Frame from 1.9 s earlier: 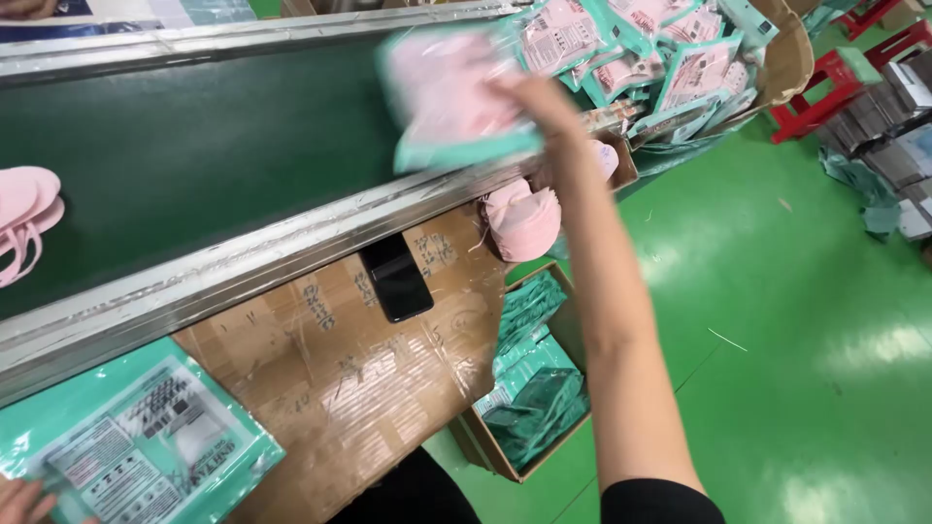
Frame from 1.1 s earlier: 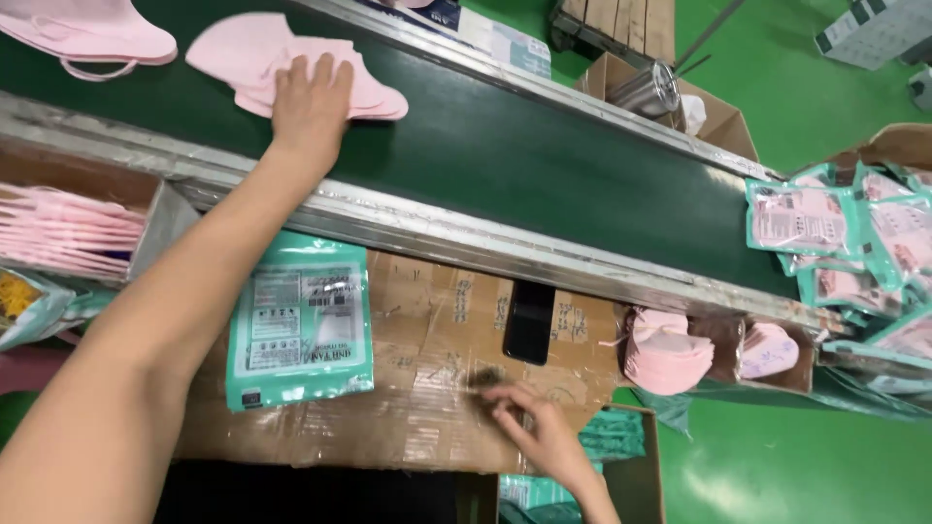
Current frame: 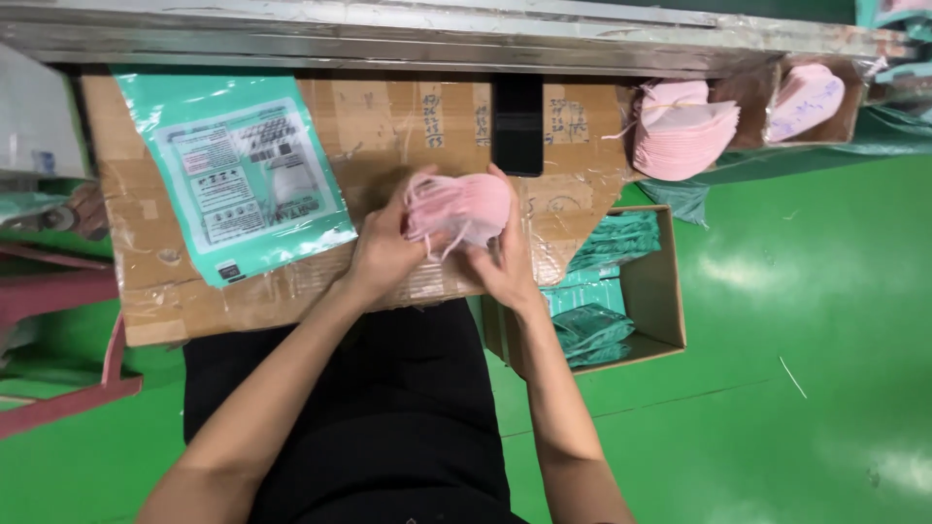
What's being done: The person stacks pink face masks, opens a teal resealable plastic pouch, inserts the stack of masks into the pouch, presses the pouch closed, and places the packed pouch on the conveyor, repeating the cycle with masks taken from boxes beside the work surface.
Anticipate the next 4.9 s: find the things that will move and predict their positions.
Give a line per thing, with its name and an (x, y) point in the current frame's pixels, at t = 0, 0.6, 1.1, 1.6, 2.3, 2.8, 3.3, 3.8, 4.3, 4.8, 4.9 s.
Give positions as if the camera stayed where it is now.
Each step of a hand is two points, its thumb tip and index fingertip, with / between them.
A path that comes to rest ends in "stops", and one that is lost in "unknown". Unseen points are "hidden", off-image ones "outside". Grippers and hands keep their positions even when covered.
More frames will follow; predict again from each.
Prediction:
stack of pink face masks: (457, 208) (390, 223) (346, 254) (376, 227) (348, 168) hidden hidden hidden hidden hidden hidden
teal resealable pouch: (236, 172) (233, 145) (242, 156) (318, 130) (334, 167) (424, 238) (424, 274) (433, 272) (568, 184) (573, 161) (573, 161)
stack of pink face masks: hidden hidden hidden hidden hidden hidden hidden hidden outside (472, 187) (485, 208)
left hand: (458, 241)/(437, 165) (282, 229)/(288, 212) (275, 212)/(274, 192) (333, 227)/(316, 203) (355, 235)/(368, 217) (405, 260)/(406, 208) (358, 230)/(359, 218) (419, 254)/(417, 242) outside (429, 185)/(431, 120) (326, 82)/(312, 30)
right hand: (461, 244)/(497, 175) (425, 206)/(421, 186) (356, 231)/(364, 222) (379, 210)/(400, 183) (411, 235)/(405, 222) (440, 260)/(448, 240) (506, 215)/(504, 217) (452, 251)/(458, 239) (607, 184)/(659, 161) (484, 211)/(485, 191) (491, 226)/(499, 203)

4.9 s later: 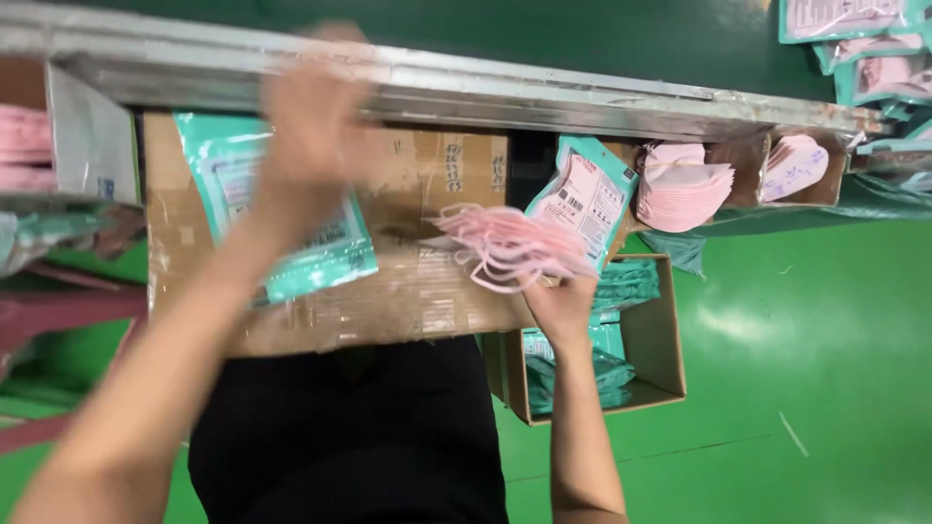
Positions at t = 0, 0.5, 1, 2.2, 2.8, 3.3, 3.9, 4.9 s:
stack of pink face masks: (513, 245) (493, 247) (480, 271) (357, 291) (402, 248) (386, 259) hidden hidden
pink face mask: (278, 49) (447, 122) hidden hidden hidden hidden hidden hidden
teal resealable pouch: (274, 211) (274, 211) (274, 211) (251, 185) (350, 170) (377, 253) (446, 316) (618, 218)
left hand: (373, 131)/(367, 88) (403, 109)/(401, 97) (464, 314)/(451, 209) (301, 249)/(304, 232) (366, 256)/(356, 237) (419, 329)/(422, 308) (380, 271)/(381, 256) outside
right hand: (511, 261)/(520, 240) (495, 260)/(511, 226) (469, 293)/(517, 227) (362, 270)/(376, 261) (422, 254)/(429, 231) (441, 278)/(447, 265) (508, 258)/(505, 249) (623, 217)/(676, 191)

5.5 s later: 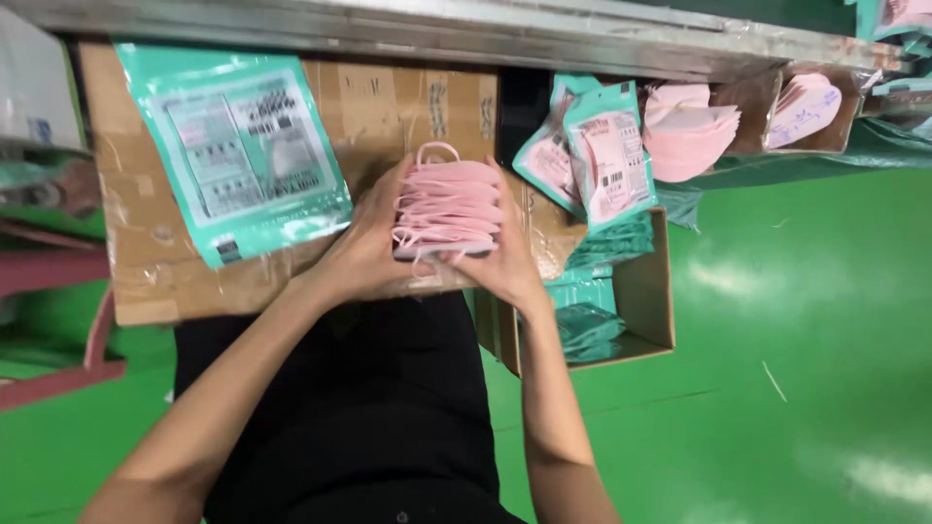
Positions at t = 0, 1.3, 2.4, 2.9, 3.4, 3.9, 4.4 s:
stack of pink face masks: (447, 208) (363, 273) (369, 150) hidden hidden hidden hidden
teal resealable pouch: (236, 153) (246, 170) (366, 146) (439, 233) (453, 268) (520, 201) (629, 192)
left hand: (436, 277)/(401, 156) (306, 222)/(306, 202) (430, 317)/(433, 303) (381, 210)/(382, 194) (412, 228)/(407, 218) (356, 93)/(299, 20) outside
right hand: (445, 253)/(465, 198) (373, 241)/(382, 231) (434, 220)/(428, 206) (506, 218)/(513, 197) (503, 224)/(502, 214) (555, 221)/(597, 193) (587, 183)/(642, 131)

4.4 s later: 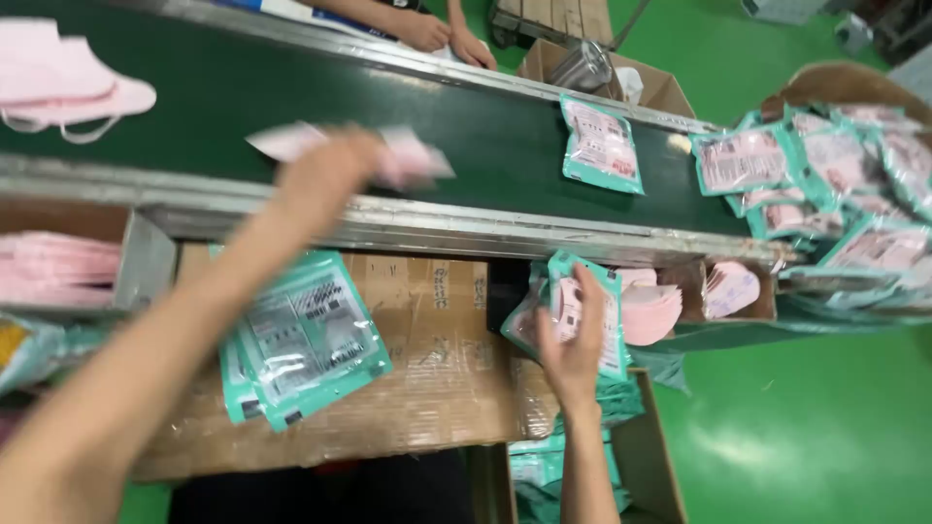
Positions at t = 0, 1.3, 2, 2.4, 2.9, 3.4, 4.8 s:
teal resealable pouch: (585, 313) (573, 277) stops
stack of pink face masks: (357, 154) (437, 337) (340, 379) (359, 364) (389, 271) hidden hidden
teal resealable pouch: (310, 342) (264, 313) (293, 304) (320, 283) (374, 277) (413, 336) (474, 289)
left hand: (367, 174)/(381, 171) (345, 368)/(342, 345) (301, 342)/(303, 325) (315, 352)/(301, 321) (412, 395)/(414, 384) (365, 338)/(371, 322) unknown
right hand: (545, 305)/(577, 264) (478, 340)/(472, 322) (369, 357)/(377, 351) (383, 343)/(394, 322) (420, 339)/(407, 332) (462, 341)/(476, 311) (451, 315)/(476, 262)

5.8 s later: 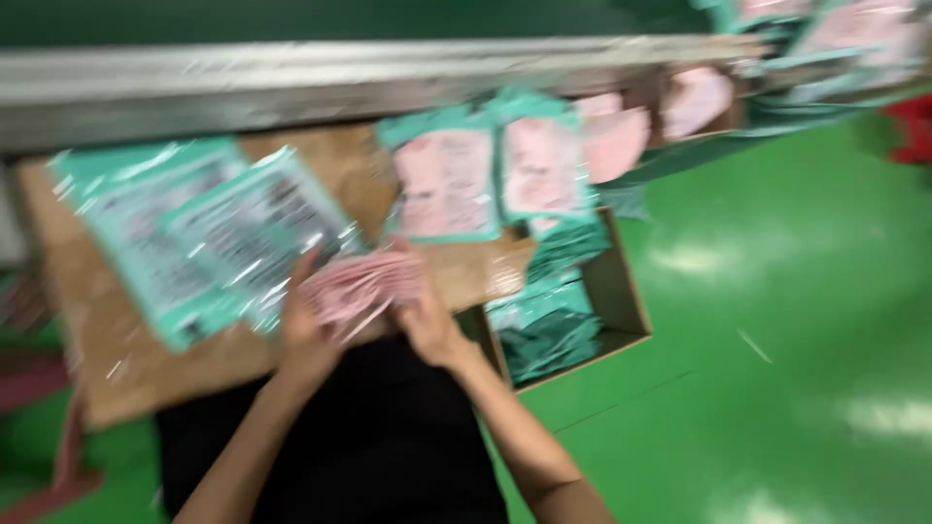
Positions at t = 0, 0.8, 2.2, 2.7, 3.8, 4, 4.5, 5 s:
stack of pink face masks: (364, 287) (364, 292) (319, 266) hidden hidden hidden hidden hidden
teal resealable pouch: (262, 233) (253, 232) (316, 270) (375, 316) (551, 176) (578, 194) stops
stack of pink face masks: hidden hidden hidden hidden outside outside (382, 288) (376, 283)
left hand: (368, 312)/(328, 251) (317, 290)/(316, 276) (357, 324)/(348, 283) (297, 292)/(298, 280) (166, 41)/outside outside (372, 339)/(304, 232) (371, 308)/(329, 252)
right hand: (396, 294)/(401, 244) (383, 273)/(382, 252) (392, 285)/(403, 255) (442, 255)/(439, 238) (576, 175)/(624, 135) (487, 191)/(498, 151) (379, 323)/(402, 226) (398, 295)/(399, 253)

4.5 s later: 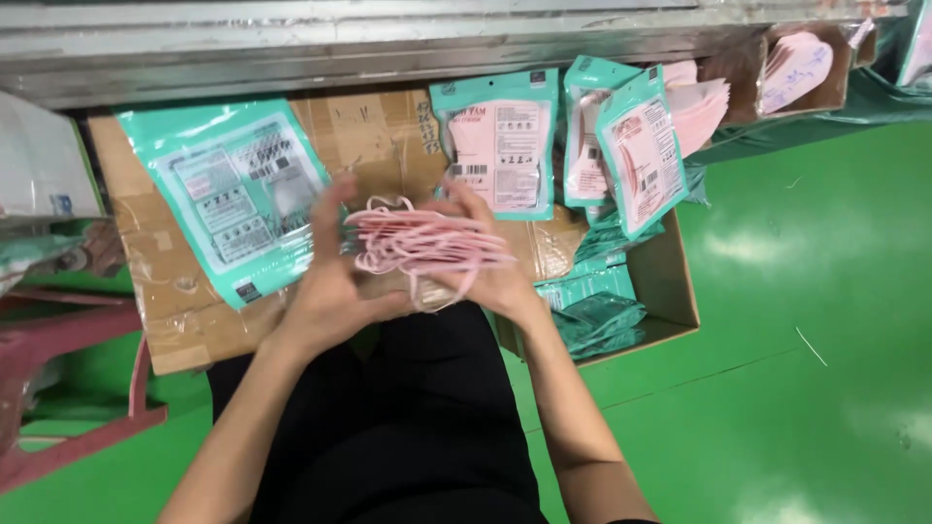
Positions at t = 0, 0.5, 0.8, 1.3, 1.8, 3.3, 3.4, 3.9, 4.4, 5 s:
stack of pink face masks: (427, 243) (418, 238) (422, 216) (334, 276) (349, 239) hidden hidden hidden hidden hidden
teal resealable pouch: (233, 196) (233, 196) (227, 183) (226, 187) (259, 166) (408, 281) (399, 284) (408, 234) (592, 118) (509, 144)
left hand: (414, 294)/(353, 179) (412, 264)/(373, 203) (296, 251)/(292, 234) (272, 234)/(267, 221) (315, 246)/(285, 210) (352, 255)/(347, 237) (362, 254)/(356, 237) (355, 202)/(348, 165) outside outside
right hand: (420, 279)/(451, 180) (439, 252)/(443, 209) (449, 211)/(454, 188) (345, 246)/(350, 238) (365, 216)/(384, 191) (466, 219)/(463, 213) (450, 233)/(451, 225) (469, 244)/(512, 193) (625, 136)/(692, 87) (644, 184)/(698, 179)

